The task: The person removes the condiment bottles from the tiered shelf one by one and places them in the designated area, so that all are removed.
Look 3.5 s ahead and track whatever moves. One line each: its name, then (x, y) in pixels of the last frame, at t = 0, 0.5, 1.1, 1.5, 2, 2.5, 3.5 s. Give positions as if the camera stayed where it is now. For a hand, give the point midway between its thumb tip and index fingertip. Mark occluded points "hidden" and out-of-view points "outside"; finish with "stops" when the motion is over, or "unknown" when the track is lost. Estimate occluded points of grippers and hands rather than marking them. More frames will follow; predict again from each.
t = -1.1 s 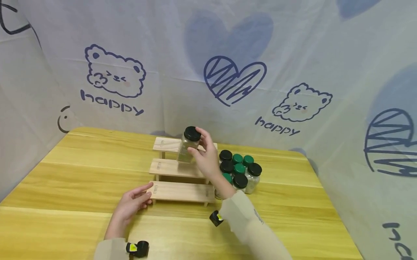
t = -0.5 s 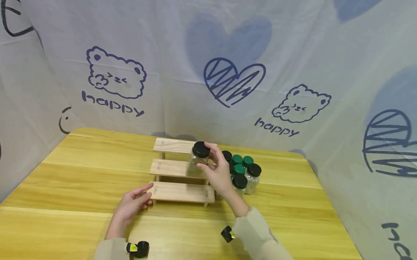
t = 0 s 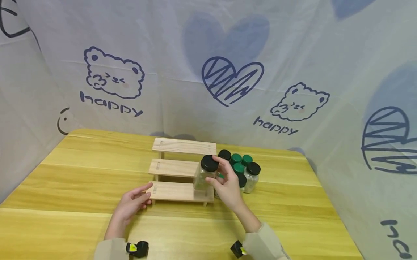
clear jar with black lid: (205, 173) (215, 188) (231, 201) (241, 207) (254, 200) (253, 195) (251, 192)
right hand: (207, 165) (217, 181) (234, 194) (244, 199) (257, 194) (254, 189) (252, 185)

